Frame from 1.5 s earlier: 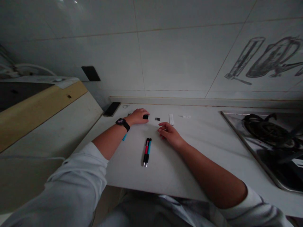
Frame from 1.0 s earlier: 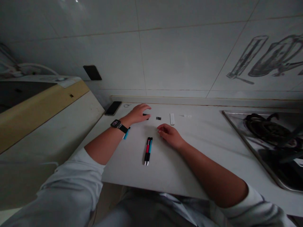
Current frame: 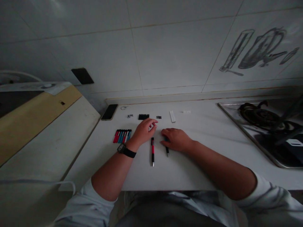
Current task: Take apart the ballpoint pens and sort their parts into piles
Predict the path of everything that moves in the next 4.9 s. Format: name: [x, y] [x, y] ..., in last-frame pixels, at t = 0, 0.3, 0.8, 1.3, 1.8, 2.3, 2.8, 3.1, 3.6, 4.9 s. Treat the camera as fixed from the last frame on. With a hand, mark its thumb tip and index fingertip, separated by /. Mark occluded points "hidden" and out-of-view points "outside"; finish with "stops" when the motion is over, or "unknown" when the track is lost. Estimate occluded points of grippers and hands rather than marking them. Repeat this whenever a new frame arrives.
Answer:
blue pen barrel: [166, 143] [161, 132] [160, 124] [160, 124] [160, 124] [159, 123] [160, 123] [160, 121] [160, 122] [159, 125]
right hand: [162, 142]/[163, 138] [165, 136]/[163, 131] [167, 127]/[165, 126] [167, 126]/[165, 128] [168, 126]/[164, 125] [168, 123]/[166, 128] [169, 122]/[167, 126] [170, 120]/[169, 126] [167, 123]/[167, 126] [166, 129]/[166, 128]

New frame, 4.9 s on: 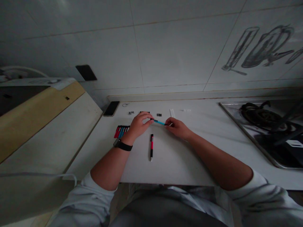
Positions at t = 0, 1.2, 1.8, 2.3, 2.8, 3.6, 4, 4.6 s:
blue pen barrel: [159, 122] [148, 123] [135, 132] [133, 134] [132, 134] [133, 131] stops
black pen grip: hidden [172, 127] [176, 124] [175, 123] [169, 127] [159, 126] [157, 126] [156, 126]
white ink refill: hidden [163, 128] [167, 125] [169, 121] [165, 118] [167, 120] [171, 117] [179, 113]
left hand: [153, 120]/[154, 119] [147, 119]/[145, 117] [137, 126]/[135, 126] [136, 129]/[135, 127] [135, 128]/[134, 126] [159, 129]/[160, 125] [157, 128]/[160, 126] [156, 127]/[159, 126]
right hand: [165, 127]/[166, 126] [170, 127]/[169, 128] [173, 124]/[172, 125] [171, 123]/[170, 124] [166, 121]/[167, 123] [167, 120]/[169, 122] [169, 118]/[171, 120] [179, 114]/[179, 113]

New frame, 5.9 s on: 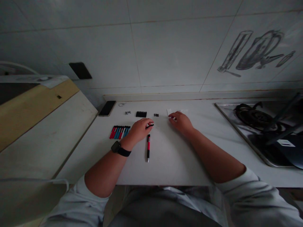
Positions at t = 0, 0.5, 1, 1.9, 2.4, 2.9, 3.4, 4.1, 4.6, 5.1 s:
black pen grip: [151, 125] [151, 126] [151, 127] [151, 127] [152, 126] [154, 128] [159, 124] stops
small pen spring: hidden [160, 124] [198, 102] [189, 110] hidden hidden hidden hidden hidden hidden
left hand: [151, 127]/[153, 124] [151, 128]/[153, 123] [151, 128]/[154, 124] [152, 129]/[154, 125] [153, 128]/[155, 124] [157, 129]/[159, 123] [156, 125]/[156, 125] [155, 123]/[153, 128] [154, 122]/[152, 128] [155, 124]/[155, 121]
right hand: [170, 120]/[169, 118] [163, 125]/[161, 125] [196, 103]/[197, 103] [189, 111]/[189, 110] [193, 111]/[193, 107] [159, 127]/[159, 131] [162, 121]/[163, 129] [161, 124]/[161, 129] [160, 124]/[160, 127] [161, 123]/[161, 126]

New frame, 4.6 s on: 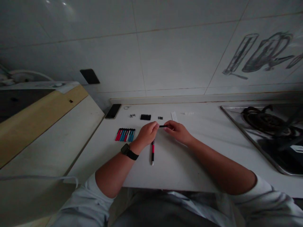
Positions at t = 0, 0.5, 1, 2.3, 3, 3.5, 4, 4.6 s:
silver pen tip: hidden [159, 125] [159, 126] [156, 127] [143, 116] [131, 113] [134, 116] hidden
left hand: [159, 125]/[157, 131] [159, 127]/[159, 124] [158, 127]/[158, 127] [158, 126]/[157, 128] [144, 116]/[146, 119] [131, 113]/[133, 113] [133, 117]/[135, 118] [133, 115]/[137, 115]

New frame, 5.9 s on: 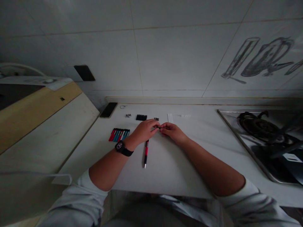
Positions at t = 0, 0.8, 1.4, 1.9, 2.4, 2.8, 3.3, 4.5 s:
red and black pen: [146, 152] [146, 152] [146, 152] [146, 152] [146, 152] [146, 152] [146, 152] [155, 134]
black pen grip: [157, 127] [149, 114] [148, 118] stops
small dark pen connector: [161, 128] [161, 129] [161, 129] [161, 129] [161, 129] [165, 121] [160, 118] [159, 119]
left hand: [157, 129]/[160, 128] [149, 116]/[150, 115] [149, 122]/[150, 116] [148, 121]/[149, 117] [147, 120]/[149, 113] [147, 127]/[150, 123] [146, 128]/[149, 123] [148, 126]/[151, 128]
right hand: [160, 131]/[161, 129] [159, 131]/[161, 130] [160, 131]/[160, 130] [160, 131]/[160, 131] [160, 130]/[161, 129] [165, 123]/[166, 122] [161, 117]/[161, 118] [159, 134]/[156, 134]

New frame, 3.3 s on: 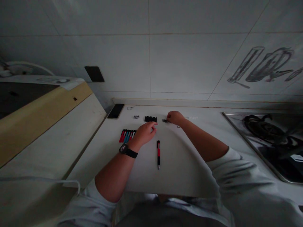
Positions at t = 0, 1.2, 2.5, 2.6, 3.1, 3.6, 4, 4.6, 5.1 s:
red and black pen: [159, 153] [166, 135] [168, 131] [167, 131] [168, 131] [170, 131] [171, 132] [171, 133] [174, 132]
left hand: [155, 130]/[157, 125] [158, 127]/[160, 129] [160, 130]/[159, 134] [161, 130]/[160, 133] [162, 131]/[161, 130] [160, 130]/[160, 130] [160, 131]/[161, 130] [162, 132]/[161, 132] [157, 129]/[158, 129]
right hand: [167, 119]/[168, 119] [168, 136]/[165, 135] [170, 132]/[167, 130] [170, 131]/[168, 131] [170, 132]/[168, 133] [170, 133]/[168, 130] [170, 134]/[168, 131] [169, 135]/[168, 132] [173, 134]/[172, 134]

